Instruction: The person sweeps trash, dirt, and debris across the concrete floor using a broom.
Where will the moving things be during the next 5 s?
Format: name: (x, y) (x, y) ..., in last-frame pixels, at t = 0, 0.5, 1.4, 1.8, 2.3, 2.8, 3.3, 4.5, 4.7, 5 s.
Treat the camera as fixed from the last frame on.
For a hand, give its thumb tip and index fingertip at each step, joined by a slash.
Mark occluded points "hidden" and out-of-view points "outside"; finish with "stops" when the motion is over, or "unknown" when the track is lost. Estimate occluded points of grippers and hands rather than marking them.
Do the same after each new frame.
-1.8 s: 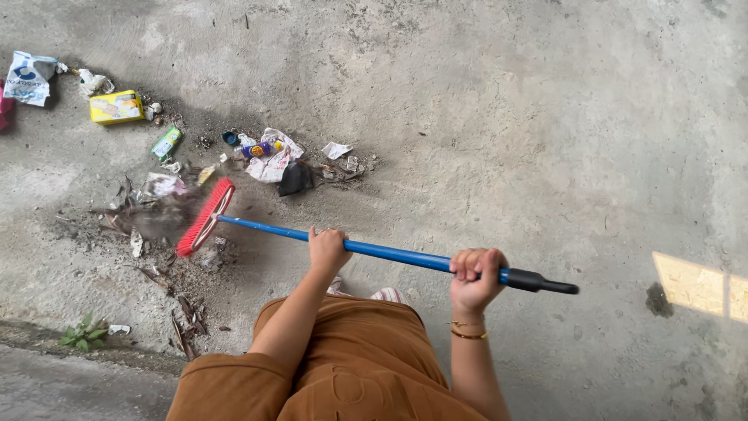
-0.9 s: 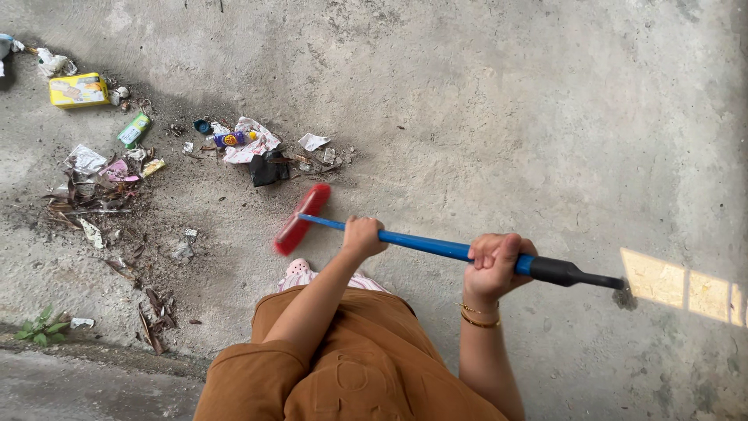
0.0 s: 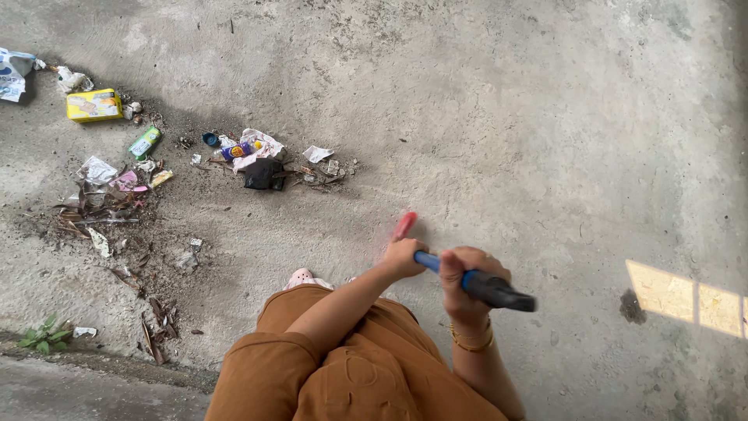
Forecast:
red broom with blue handle: (428, 261) (358, 250) (397, 242) (389, 243) (417, 249) (327, 213) (433, 184) (425, 151) (463, 166) (439, 173)
black plastic bag: (263, 174) (245, 176) (241, 176) (241, 176) (241, 176) (207, 125) (192, 46) (167, 74) (159, 89) (159, 89)
small purple bottle: (240, 150) (240, 150) (240, 150) (240, 150) (240, 150) (240, 150) (240, 150) outside outside outside
white wrapper with red print: (258, 149) (258, 149) (258, 149) (258, 149) (258, 149) (258, 149) (258, 149) (180, 65) (195, 50) (189, 37)
white paper scrap: (317, 153) (317, 153) (317, 153) (317, 153) (317, 153) (317, 153) (317, 153) (267, 38) (267, 31) (267, 31)
left hand: (431, 261)/(425, 260) (344, 253)/(343, 252) (385, 245)/(382, 248) (380, 243)/(376, 247) (423, 255)/(417, 254) (325, 220)/(325, 219) (432, 201)/(421, 209) (410, 177)/(409, 180) (452, 199)/(451, 196) (427, 201)/(424, 200)
right hand: (447, 255)/(448, 265) (485, 245)/(469, 266) (506, 245)/(496, 261) (524, 241)/(507, 265) (426, 245)/(434, 257) (425, 202)/(416, 224) (577, 145)/(557, 172) (586, 92)/(561, 126) (569, 100)/(550, 119) (545, 121)/(530, 147)

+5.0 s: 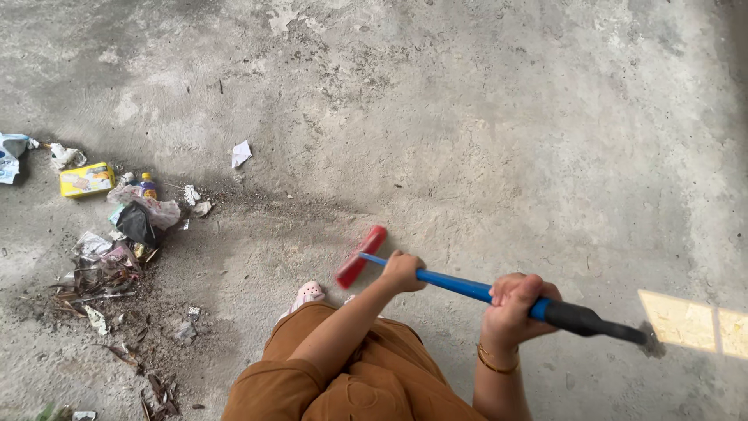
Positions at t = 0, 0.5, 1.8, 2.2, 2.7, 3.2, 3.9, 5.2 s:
red broom with blue handle: (430, 277) (348, 268) (362, 263) (406, 264) (418, 264) (360, 249) (437, 285) (415, 185)
left hand: (422, 282)/(420, 280) (337, 269)/(334, 268) (352, 264)/(350, 265) (396, 261)/(393, 268) (413, 266)/(411, 264) (349, 251)/(347, 253) (433, 279)/(433, 276) (418, 196)/(408, 203)
right hand: (534, 284)/(520, 299) (472, 259)/(459, 280) (460, 256)/(452, 275) (528, 264)/(519, 291) (445, 263)/(451, 275) (455, 239)/(449, 259) (449, 313)/(461, 321) (495, 157)/(485, 173)

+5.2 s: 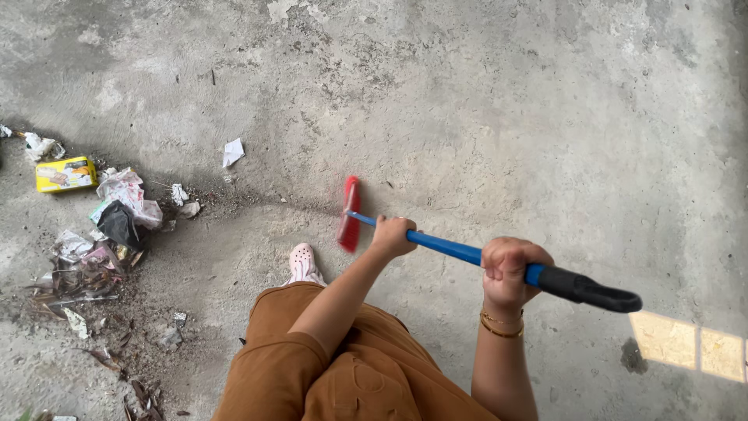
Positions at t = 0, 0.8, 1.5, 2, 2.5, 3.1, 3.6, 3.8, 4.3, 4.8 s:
red broom with blue handle: (421, 239) (426, 204) (372, 188) (453, 197) (366, 190) (435, 194) (385, 190) (365, 195) (462, 200) (408, 199)
left hand: (420, 234)/(409, 241) (447, 224)/(435, 223) (361, 203)/(358, 202) (456, 217)/(453, 215) (358, 202)/(356, 199) (443, 220)/(438, 211) (372, 200)/(370, 201) (353, 199)/(350, 200) (459, 204)/(457, 206) (395, 206)/(393, 208)
right hand: (518, 255)/(504, 265) (415, 176)/(421, 185) (510, 157)/(489, 183) (469, 159)/(478, 175) (480, 157)/(475, 173) (435, 188)/(442, 200) (487, 162)/(478, 178) (468, 170)/(463, 192) (506, 181)/(509, 196) (514, 174)/(510, 189)

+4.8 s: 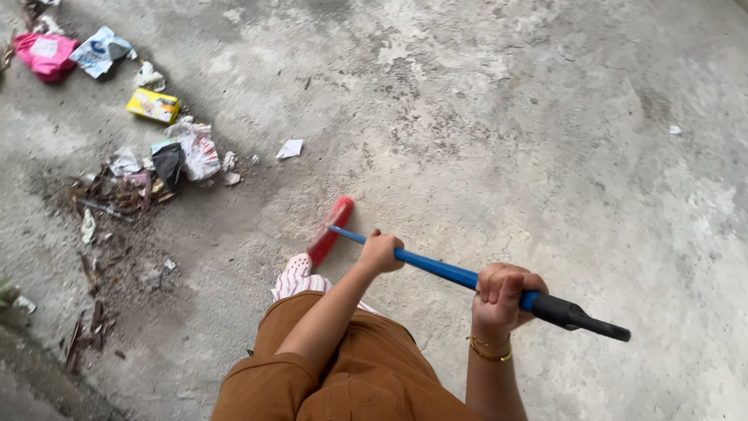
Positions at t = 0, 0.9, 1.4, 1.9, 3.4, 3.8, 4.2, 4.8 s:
red broom with blue handle: (409, 257) (359, 146) (253, 93) (270, 23) (280, 69) (227, 66) (283, 60) (223, 69)
black plastic bag: (168, 164) (168, 164) (168, 164) (168, 164) (168, 164) (12, 29) (43, 123) (43, 123)
white wrapper with red print: (196, 151) (196, 151) outside outside outside outside (118, 114) (118, 114)
white paper scrap: (290, 149) (290, 149) (173, 66) outside stops
left hand: (399, 259)/(395, 261) (383, 176)/(380, 176) (272, 117)/(269, 124) (304, 57)/(301, 74) (311, 108)/(310, 109) (245, 84)/(247, 94) (323, 107)/(320, 112) (246, 88)/(246, 97)
right hand: (509, 278)/(500, 291) (325, 72)/(336, 90) (317, 37)/(317, 65) outside outside outside/(298, 33) outside (278, 12)/(282, 42)

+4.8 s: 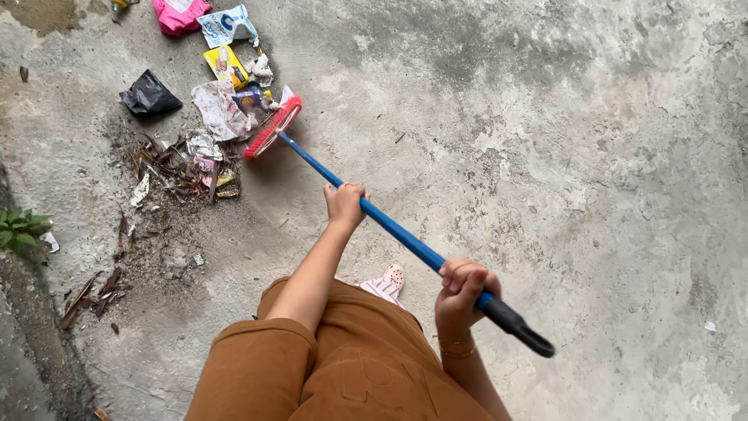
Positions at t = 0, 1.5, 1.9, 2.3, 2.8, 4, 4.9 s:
red broom with blue handle: (372, 210) outside (294, 116) (337, 171) (348, 114) (244, 47) (244, 60)
left hand: (369, 196)/(364, 202) (328, 18)/(330, 23) (297, 139)/(301, 143) (324, 187)/(331, 185) (307, 108)/(319, 121) (233, 59)/(252, 79) (234, 65)/(244, 81)
right hand: (486, 272)/(470, 287) outside outside (356, 92)/(374, 64) (469, 57)/(461, 43) outside (283, 16)/outside

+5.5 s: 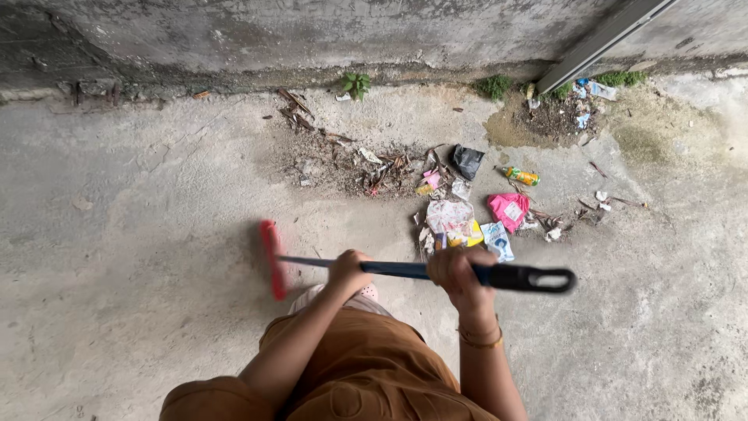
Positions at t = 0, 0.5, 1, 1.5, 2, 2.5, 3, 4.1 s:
red broom with blue handle: (376, 268) (437, 270) (380, 251) (455, 217) (320, 147) (349, 134) (315, 107) (342, 105)
left hand: (367, 269)/(372, 272) (446, 261)/(436, 264) (366, 260)/(363, 257) (455, 227)/(448, 222) (325, 162)/(320, 175) (376, 152)/(371, 159) (325, 144)/(319, 146) (336, 141)/(331, 142)
right hand: (456, 257)/(463, 283) (444, 317)/(463, 316) (459, 230)/(472, 261) (492, 214)/(507, 233) (417, 90)/(419, 121) (307, 101)/(318, 104) (382, 26)/(393, 53) (419, 29)/(435, 49)

